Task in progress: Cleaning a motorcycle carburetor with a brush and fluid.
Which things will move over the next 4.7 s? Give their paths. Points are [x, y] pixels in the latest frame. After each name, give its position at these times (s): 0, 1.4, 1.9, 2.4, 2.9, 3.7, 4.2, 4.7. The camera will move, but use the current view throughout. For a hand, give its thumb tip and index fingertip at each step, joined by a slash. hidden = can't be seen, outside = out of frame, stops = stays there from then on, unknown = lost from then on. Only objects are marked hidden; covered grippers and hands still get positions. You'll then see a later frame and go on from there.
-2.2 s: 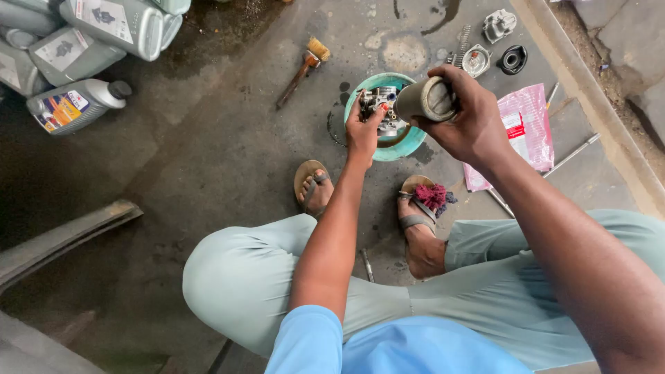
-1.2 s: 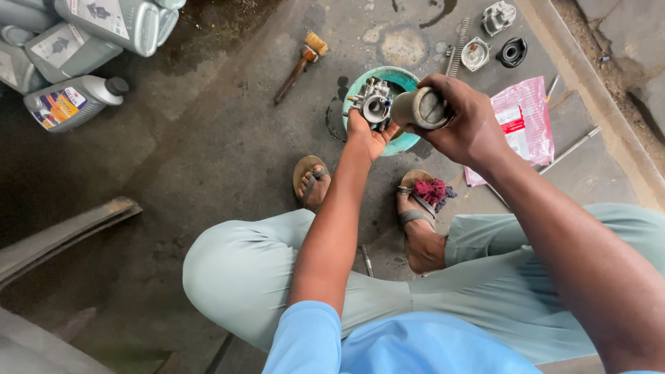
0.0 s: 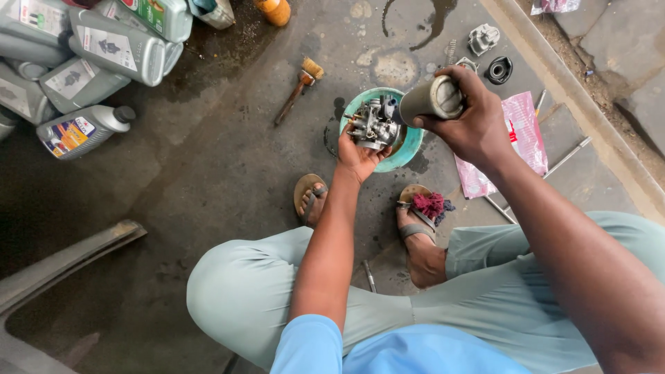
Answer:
metal carburetor body: [374, 125] [384, 127] [378, 130] [375, 145] [392, 106] [402, 75] [393, 94] [396, 86]
grey squeeze bottle with blue nozzle: [430, 101] [423, 117] [444, 95] [472, 98] [476, 87] [469, 140] [458, 132] [459, 111]
left hand: [350, 122]/[376, 118] [383, 128]/[406, 133] [357, 125]/[391, 121] [373, 142]/[365, 110] [379, 129]/[404, 76] [400, 100]/[403, 45] [388, 115]/[398, 60] [390, 107]/[390, 57]
right hand: [414, 125]/[438, 77] [410, 137]/[433, 100] [433, 117]/[455, 67] [466, 117]/[487, 71] [457, 113]/[494, 64] [475, 142]/[493, 134] [465, 132]/[481, 131] unknown

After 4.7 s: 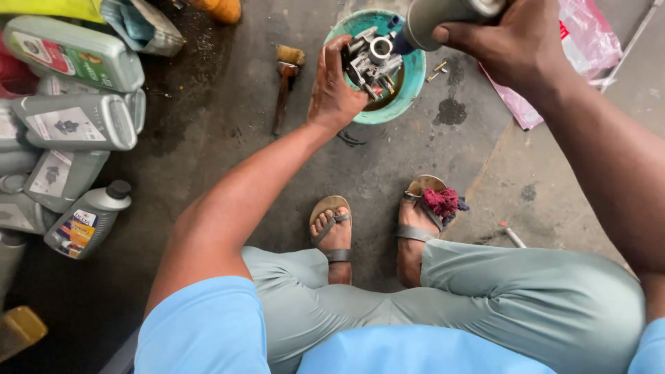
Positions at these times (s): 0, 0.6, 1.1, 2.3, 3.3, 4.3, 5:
metal carburetor body: [372, 62] [372, 64] [370, 68] [348, 56] [368, 58] outside [304, 19]
grey squeeze bottle with blue nozzle: [466, 55] [445, 20] [429, 15] [414, 20] [473, 102] stops
wooden-handled paint brush: [286, 87] [286, 87] [286, 87] [286, 87] [286, 87] hidden [388, 77]
left hand: [377, 87]/[347, 36] [370, 91]/[372, 58] [358, 91]/[371, 65] [345, 51]/[339, 56] [378, 72]/[341, 10] [265, 6]/outside [293, 32]/outside

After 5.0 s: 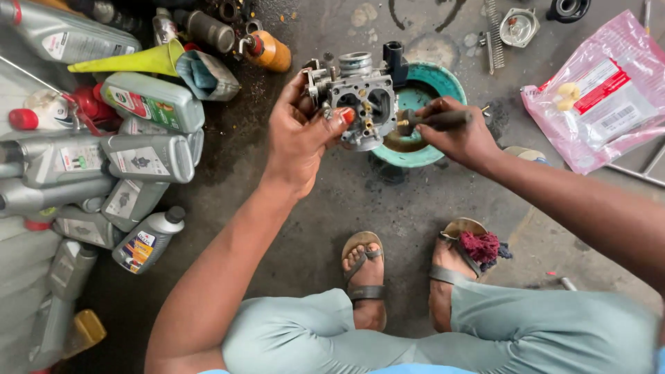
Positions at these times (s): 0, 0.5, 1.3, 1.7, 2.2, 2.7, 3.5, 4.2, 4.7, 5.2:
metal carburetor body: [355, 101] [359, 114] [362, 121] [385, 132] [375, 146] [384, 142] [399, 123] [348, 102] [370, 96] [370, 89]
wooden-handled paint brush: [434, 122] [410, 127] [474, 103] [459, 128] [457, 89] [438, 96] [441, 100] [464, 96] [482, 111] [461, 110]
left hand: [345, 117]/[321, 66] [352, 118]/[333, 86] [362, 146]/[333, 94] [377, 157]/[376, 99] [355, 161]/[386, 133] [358, 154]/[387, 128] [373, 135]/[371, 107] [322, 64]/[354, 76] [342, 70]/[376, 79] [354, 70]/[365, 76]
right hand: [418, 134]/[418, 120] [407, 134]/[401, 122] [455, 116]/[455, 105] [440, 126]/[441, 113] [432, 103]/[432, 97] [418, 107]/[419, 102] [422, 123]/[418, 92] [446, 87]/[447, 79] [453, 120]/[454, 92] [437, 129]/[427, 109]

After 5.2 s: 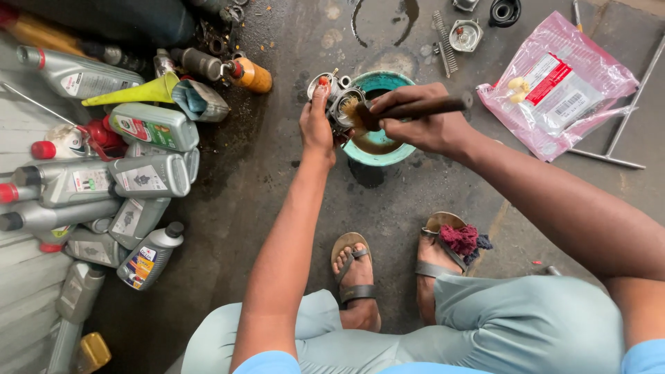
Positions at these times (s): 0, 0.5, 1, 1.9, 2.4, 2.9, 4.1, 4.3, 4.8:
metal carburetor body: [338, 102] [337, 99] [335, 101] [336, 108] [336, 108] [340, 110] [337, 100] [341, 107] [332, 119]
wooden-handled paint brush: [405, 109] [401, 109] [401, 95] [382, 139] [394, 126] [390, 145] [409, 114] [404, 133] [390, 124]
left hand: [320, 86]/[334, 92] [329, 91]/[328, 83] [325, 89]/[324, 83] [326, 96]/[330, 95] [318, 91]/[338, 93] [323, 90]/[335, 93] [324, 103]/[327, 87] [331, 105]/[329, 93] [316, 116]/[331, 96]
right hand: [386, 127]/[375, 110] [373, 120]/[369, 105] [371, 115]/[364, 106] [369, 134]/[360, 119] [370, 134]/[364, 106] [379, 142]/[358, 124] [374, 119]/[383, 107] [370, 138]/[374, 124] [374, 132]/[363, 115]

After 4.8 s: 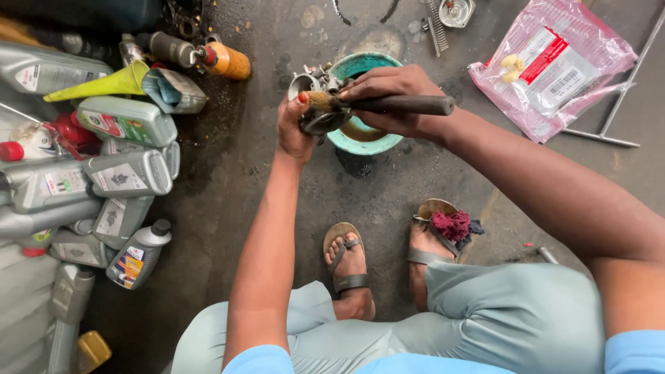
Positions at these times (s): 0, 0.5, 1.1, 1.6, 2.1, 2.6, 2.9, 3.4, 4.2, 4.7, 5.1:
metal carburetor body: [317, 102] [321, 108] [313, 113] [285, 87] [302, 77] [307, 72] [303, 65] [316, 78] [298, 73] [309, 96] [313, 103]
wooden-handled paint brush: [378, 104] [416, 78] [392, 111] [417, 74] [380, 76] [390, 76] [390, 66] [374, 118] [370, 125] [382, 115] [385, 115]
left hand: [299, 99]/[315, 77] [303, 112]/[311, 82] [290, 113]/[306, 78] [249, 85]/[280, 68] [277, 89]/[297, 71] [288, 80]/[292, 62] [284, 76]/[290, 60] [293, 70]/[301, 67] [270, 67]/[285, 61] [283, 91]/[301, 77] [280, 97]/[298, 74]
right hand: [362, 114]/[349, 96] [385, 98]/[376, 85] [375, 122]/[360, 106] [386, 104]/[382, 84] [337, 96]/[338, 77] [349, 89]/[351, 68] [344, 89]/[344, 67] [364, 117]/[343, 100] [352, 126]/[341, 109] [373, 124]/[355, 105] [375, 128]/[358, 111]

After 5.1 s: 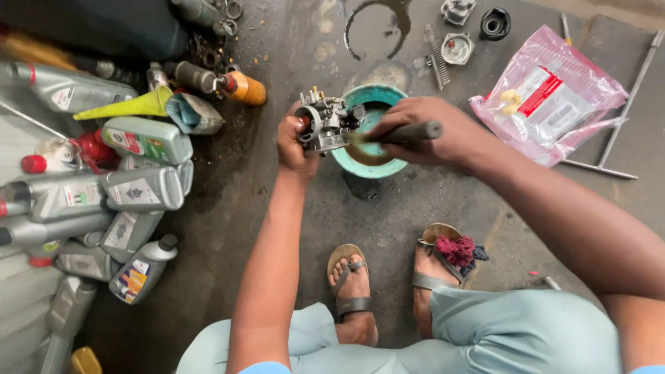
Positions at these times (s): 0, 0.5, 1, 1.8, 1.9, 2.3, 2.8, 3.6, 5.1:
metal carburetor body: [326, 123] [323, 141] [363, 119] [369, 128] [365, 127] [349, 113] [335, 119] [354, 131] [353, 116]
wooden-handled paint brush: [395, 134] [430, 94] [434, 73] [438, 83] [445, 75] [452, 60] [489, 50] [450, 64] [416, 203]
left hand: [296, 116]/[314, 95] [291, 125]/[322, 98] [350, 135]/[331, 58] [381, 149]/[355, 99] [377, 148]/[355, 103] [373, 139]/[334, 109] [358, 136]/[314, 119] [371, 151]/[337, 116] [350, 107]/[339, 98]
right hand: [385, 146]/[369, 129] [409, 111]/[398, 93] [406, 72]/[404, 51] [412, 111]/[410, 93] [421, 103]/[423, 87] [410, 97]/[407, 80] [435, 85]/[430, 71] [402, 88]/[394, 67] [458, 152]/[486, 143]

